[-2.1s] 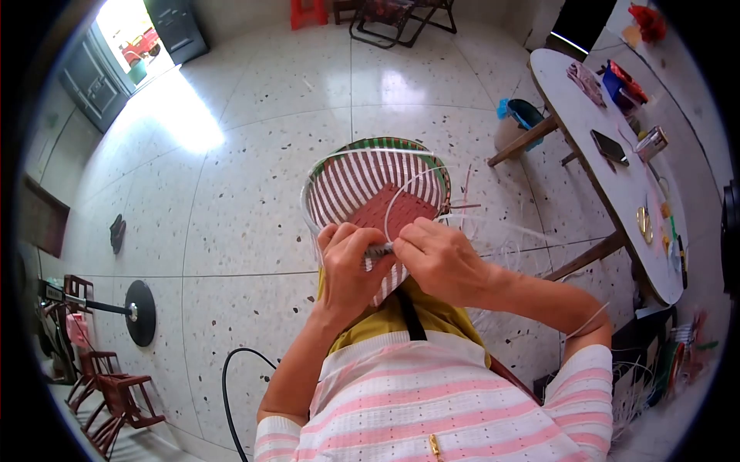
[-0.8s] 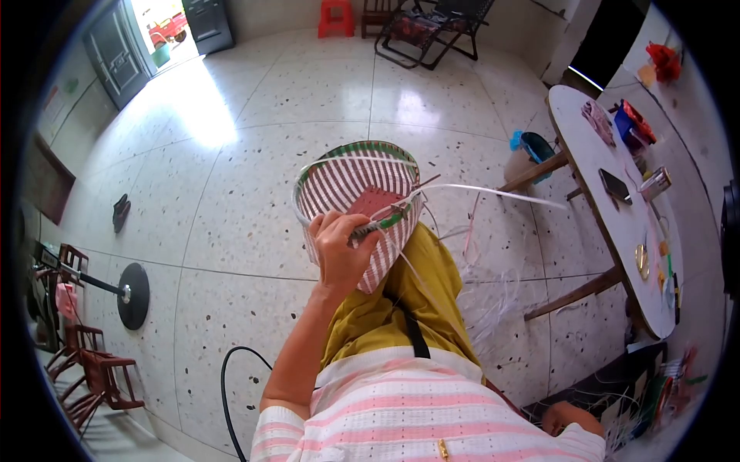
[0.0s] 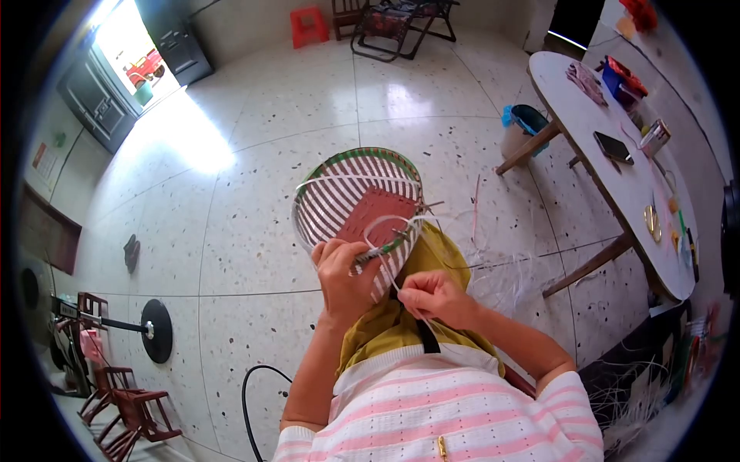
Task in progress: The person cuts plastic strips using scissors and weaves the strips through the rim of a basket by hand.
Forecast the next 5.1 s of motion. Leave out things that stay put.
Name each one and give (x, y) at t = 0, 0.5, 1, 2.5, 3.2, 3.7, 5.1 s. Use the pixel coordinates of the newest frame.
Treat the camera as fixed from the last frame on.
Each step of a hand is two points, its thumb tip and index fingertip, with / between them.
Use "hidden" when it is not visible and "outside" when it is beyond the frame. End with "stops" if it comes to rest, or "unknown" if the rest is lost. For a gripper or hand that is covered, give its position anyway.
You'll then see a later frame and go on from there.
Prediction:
long white plastic strip: (391, 277) (422, 307) (433, 311) (402, 318) (417, 306) stops
left hand: (376, 262)/(369, 251) (370, 254)/(357, 219) (374, 249)/(359, 215) (363, 219)/(363, 211) (367, 210)/(372, 205) (370, 215)/(376, 210) (380, 235)/(383, 226)
right hand: (402, 290)/(410, 303) (448, 343)/(454, 352) (503, 392)/(507, 395) (420, 347)/(427, 353) (380, 201)/(372, 197) (380, 214)/(373, 209) (380, 224)/(380, 223)

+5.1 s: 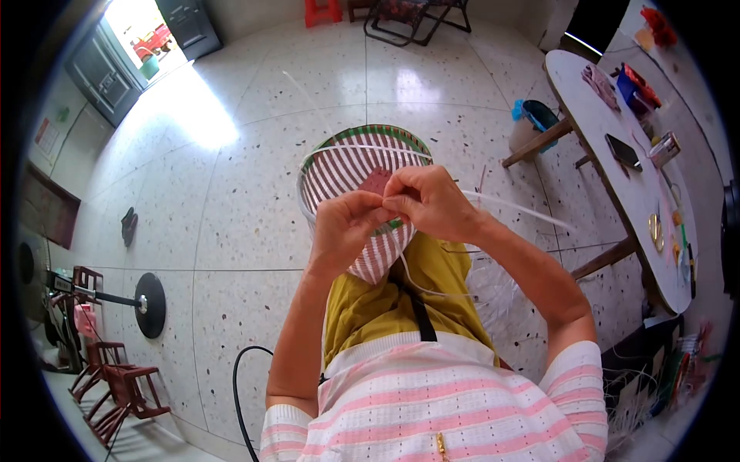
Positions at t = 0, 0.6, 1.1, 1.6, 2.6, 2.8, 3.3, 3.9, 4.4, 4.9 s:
long white plastic strip: (421, 289) (421, 284) (415, 281) (406, 265) (401, 261) (401, 258) (402, 260) (396, 249) (395, 246) (405, 270)
left hand: (386, 213)/(390, 204) (387, 225)/(393, 215) (383, 245)/(378, 220) (385, 237)/(377, 221) (383, 233)/(378, 221) (383, 234)/(377, 221) (383, 230)/(376, 222) (382, 231)/(376, 221) (383, 233)/(377, 222) (385, 237)/(378, 220)
right hand: (387, 202)/(388, 201) (398, 217)/(396, 212) (408, 236)/(402, 231) (404, 229)/(405, 224) (402, 230)/(402, 225) (402, 228)/(402, 224) (396, 229)/(399, 222) (406, 229)/(406, 221) (403, 230)/(405, 224) (402, 239)/(405, 237)

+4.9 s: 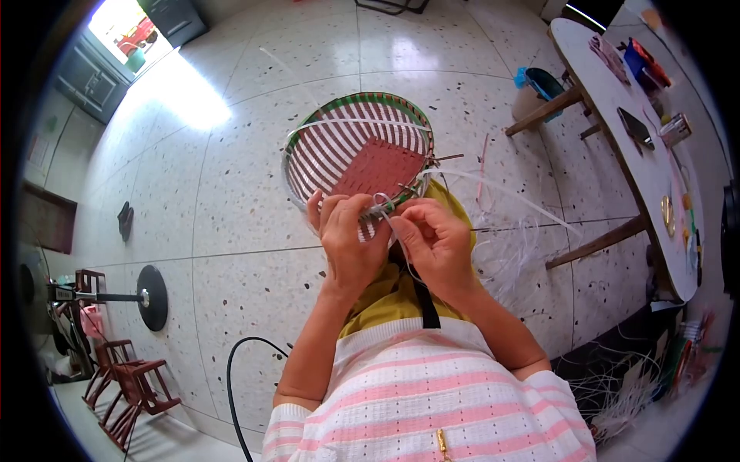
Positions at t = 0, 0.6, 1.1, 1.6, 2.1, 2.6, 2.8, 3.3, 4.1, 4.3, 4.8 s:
red and white woven basket with green rim: (358, 161) (361, 163) (364, 171) (368, 179) (373, 191) (380, 185) (377, 182) (377, 178) (382, 186) stops
long white plastic strip: (405, 256) (401, 242) (414, 258) (500, 254) (576, 217) (459, 298) (422, 322) (422, 314) (411, 320) (405, 324) (435, 344)
short brown plastic strip: (446, 158) (446, 158) (446, 158) hidden hidden hidden hidden hidden (480, 199) (481, 196) (452, 210)
left hand: (380, 218)/(371, 200) (377, 220)/(375, 198) (371, 228)/(370, 214) (380, 234)/(379, 224) (377, 241)/(376, 235) (411, 251)/(393, 242) (404, 252)/(396, 239) (390, 250)/(395, 241) (381, 253)/(385, 249) (376, 259)/(385, 248) (390, 223)/(395, 220)
right hand: (400, 221)/(403, 219) (405, 249)/(412, 260) (444, 276)/(449, 285) (561, 258)/(568, 248) (653, 118)/(656, 119) (497, 123)/(504, 147) (465, 240)/(467, 246) (430, 248)/(434, 240) (460, 213)/(458, 211) (462, 212)/(460, 210) (451, 224)/(452, 215)

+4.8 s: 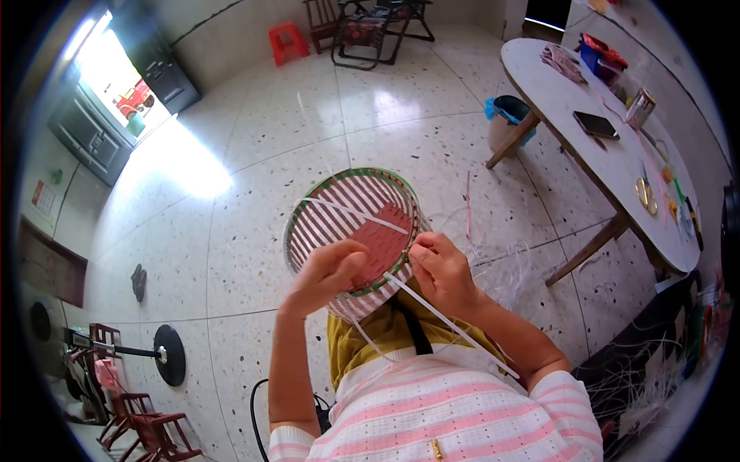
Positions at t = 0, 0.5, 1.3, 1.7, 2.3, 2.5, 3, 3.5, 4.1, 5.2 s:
red and white woven basket with green rim: (353, 238) (353, 237) (360, 234) (362, 236) (363, 239) (364, 238) (363, 236) (364, 236) (362, 235) (373, 231)
short brown plastic strip: (412, 247) (411, 253) (421, 252) (420, 262) (419, 258) (417, 259) (419, 259) (424, 255) (506, 251) hidden
left hand: (363, 265)/(368, 263) (402, 256)/(400, 249) (405, 260)/(410, 252) (405, 269)/(410, 258) (407, 260)/(413, 250) (406, 260)/(412, 252) (410, 252)/(415, 251) (412, 262)/(415, 254) (410, 263)/(413, 255) (421, 269)/(420, 261)
right hand: (414, 259)/(412, 251) (415, 259)/(416, 250) (422, 255)/(418, 251) (426, 260)/(425, 261) (444, 250)/(436, 254) (434, 258)/(427, 262) (421, 262)/(424, 256) (429, 256)/(429, 251) (512, 227)/(507, 235) (540, 290)/(539, 289)

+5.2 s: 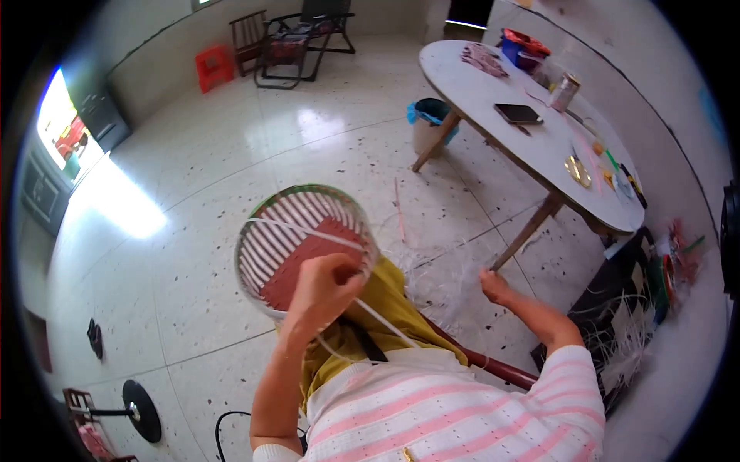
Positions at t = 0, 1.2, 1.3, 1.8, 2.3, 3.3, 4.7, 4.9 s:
red and white woven basket with green rim: (305, 252) (299, 254) (300, 252) (300, 251) (300, 255) (302, 254) (311, 275) (311, 275)
long white plastic strip: (338, 353) (345, 352) (339, 347) (331, 355) (323, 337) (297, 251) (201, 306) (161, 317)
left hand: (359, 281)/(356, 273) (305, 310)/(309, 301) (310, 306)/(312, 298) (311, 300)/(311, 296) (294, 308)/(303, 298) (308, 299)/(307, 295) (224, 220)/(229, 225) (170, 239)/(181, 241)
right hand: (484, 279)/(483, 278) (336, 308)/(326, 290) (334, 304)/(321, 286) (344, 299)/(331, 284) (345, 347)/(342, 328) (340, 162)/(352, 163) (269, 228)/(268, 226) (313, 188)/(312, 192)

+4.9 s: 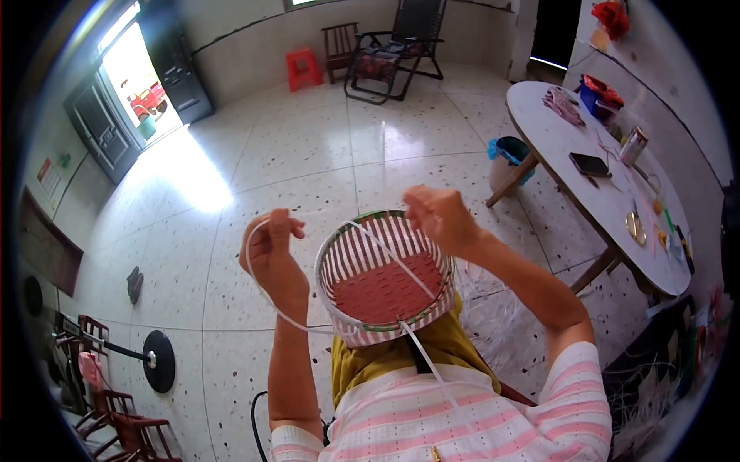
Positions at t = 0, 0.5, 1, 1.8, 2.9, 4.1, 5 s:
long white plastic strip: (253, 275) (393, 206) (328, 223) (350, 243) (355, 270) (373, 345) (379, 341)
left hand: (278, 212)/(286, 217) (375, 214)/(370, 197) (219, 216)/(227, 209) (244, 216)/(251, 212) (316, 250)/(326, 255) (362, 313)/(370, 307) (360, 300)/(370, 292)
right hand: (409, 202)/(406, 205) (384, 214)/(381, 222) (427, 225)/(427, 234) (413, 255)/(415, 263) (379, 292)/(381, 296) (373, 293)/(373, 291) (374, 287)/(373, 281)

